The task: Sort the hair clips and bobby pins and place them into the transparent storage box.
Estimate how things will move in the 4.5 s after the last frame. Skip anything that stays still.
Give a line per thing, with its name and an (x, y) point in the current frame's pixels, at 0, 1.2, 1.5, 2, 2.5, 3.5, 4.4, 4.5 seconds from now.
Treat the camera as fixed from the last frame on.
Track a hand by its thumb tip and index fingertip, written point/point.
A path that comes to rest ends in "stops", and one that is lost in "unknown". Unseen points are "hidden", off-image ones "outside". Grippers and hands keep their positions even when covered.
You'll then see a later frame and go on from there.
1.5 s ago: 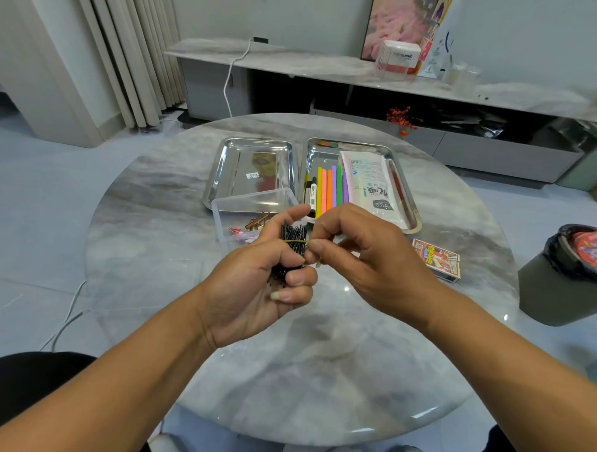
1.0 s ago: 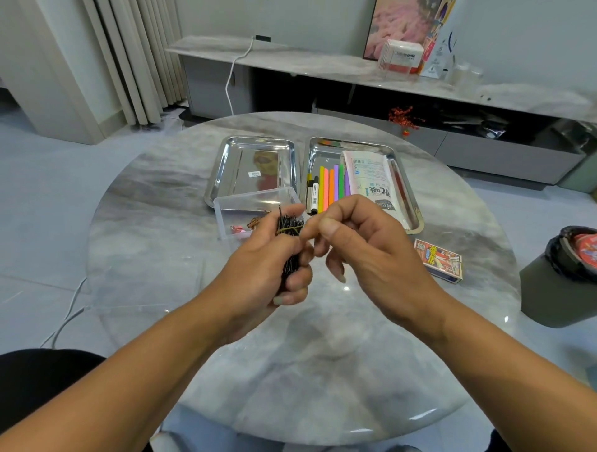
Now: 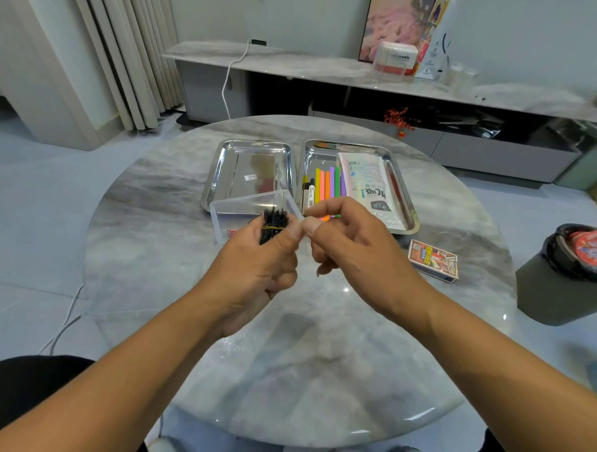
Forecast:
bundle of black bobby pins: (273, 228) (288, 230) (298, 235) (300, 260) (304, 241) (307, 240) (301, 260) (300, 261)
left hand: (303, 223)/(299, 233) (308, 231)/(299, 236) (318, 242)/(310, 232) (293, 244)/(285, 259) (324, 280)/(323, 243) (313, 239)/(340, 234) (315, 242)/(331, 245) (316, 244)/(331, 247)
right hand: (306, 223)/(301, 217) (312, 258)/(339, 268) (330, 241)/(310, 216) (296, 252)/(289, 241) (288, 259)/(301, 225) (296, 272)/(296, 205) (291, 311)/(282, 224) (291, 300)/(285, 227)

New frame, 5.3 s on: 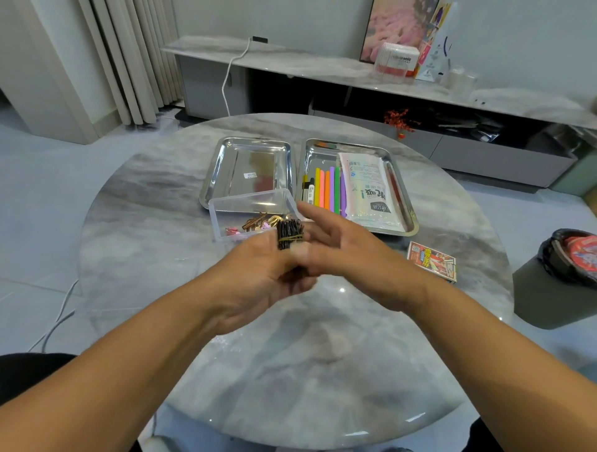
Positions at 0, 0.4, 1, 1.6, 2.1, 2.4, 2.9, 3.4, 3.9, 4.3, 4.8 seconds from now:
bundle of black bobby pins: (290, 239) (288, 196) (273, 205) (309, 263) (309, 263) (309, 263) (309, 267) (310, 271) (306, 272) (307, 262) hidden
transparent storage box with hair clips: (253, 218) (259, 216) (256, 237) (277, 253) (289, 268) (290, 272) (299, 270) (282, 280) (281, 281) (275, 266) (284, 183)
transparent box lid: (142, 296) (142, 296) (142, 296) (142, 296) (174, 286) (217, 226) (298, 254) (286, 261) (281, 262) (274, 245) (283, 155)
left hand: (316, 251)/(321, 241) (294, 232)/(269, 176) (250, 262)/(260, 257) (220, 281)/(177, 240) (195, 322)/(210, 249) (239, 239)/(216, 184) (333, 288)/(317, 218) (247, 252)/(239, 263) (251, 253)/(247, 260) (247, 226)/(250, 237) (230, 214)/(244, 215)
right hand: (290, 257)/(285, 213) (283, 197)/(287, 201) (275, 216)/(284, 204) (319, 245)/(320, 236) (324, 266)/(328, 255) (323, 255)/(329, 261) (306, 237)/(317, 260) (312, 246)/(321, 260) (311, 249)/(325, 256) (291, 297)/(291, 214) (307, 211)/(296, 142)

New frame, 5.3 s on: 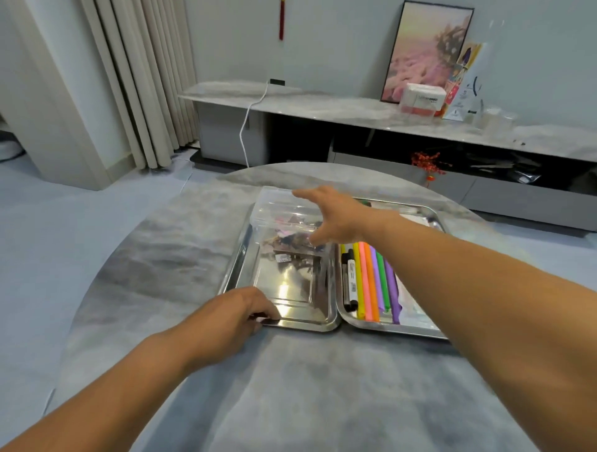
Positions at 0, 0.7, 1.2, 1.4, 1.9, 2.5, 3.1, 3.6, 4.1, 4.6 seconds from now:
transparent storage box with hair clips: (290, 227) (297, 222) (303, 238) stops
transparent box lid: (290, 209) (298, 202) (305, 218) stops
colorful card box: (549, 401) (549, 401) (549, 401) (549, 401) (474, 360) (384, 311) (305, 266) stops
steel tray with small sticker: (283, 263) (283, 263) (283, 263) (283, 263) (283, 263) (283, 263) (283, 263) (283, 263) (283, 263) (297, 282)
steel tray with markers and packet: (396, 266) (396, 266) (396, 266) (396, 266) (396, 266) (396, 266) (396, 266) (396, 266) (396, 266) (421, 285)
left hand: (261, 322)/(281, 318) (307, 313)/(308, 281) (335, 347)/(348, 341) (365, 367)/(366, 300) (384, 377)/(393, 337) (355, 327)/(379, 301) (285, 273)/(262, 248) (273, 287)/(277, 250) (306, 352)/(336, 330) (236, 318)/(222, 304)
right hand: (308, 240)/(295, 189) (313, 233)/(326, 197) (388, 351)/(366, 341) (465, 333)/(452, 306) (496, 401)/(524, 343) (365, 324)/(383, 302) (308, 288)/(310, 259) (308, 268)/(311, 256) (472, 325)/(471, 305) (527, 359)/(513, 349)

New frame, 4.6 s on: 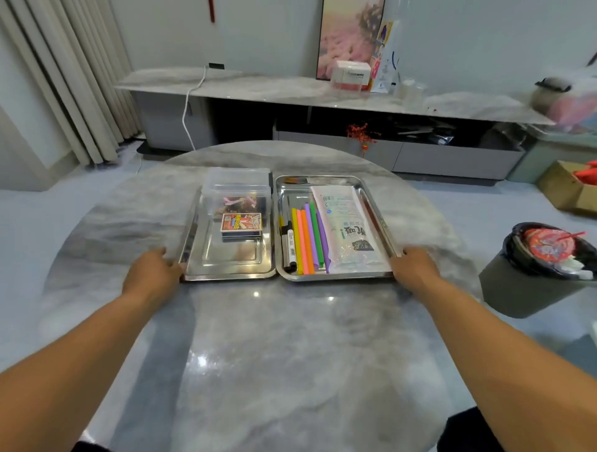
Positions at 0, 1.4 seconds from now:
steel tray with small sticker: (230, 233) (214, 265)
steel tray with markers and packet: (331, 226) (329, 257)
left hand: (184, 267)/(172, 260) (150, 315)/(159, 286)
right hand: (399, 263)/(394, 260) (400, 310)/(384, 296)

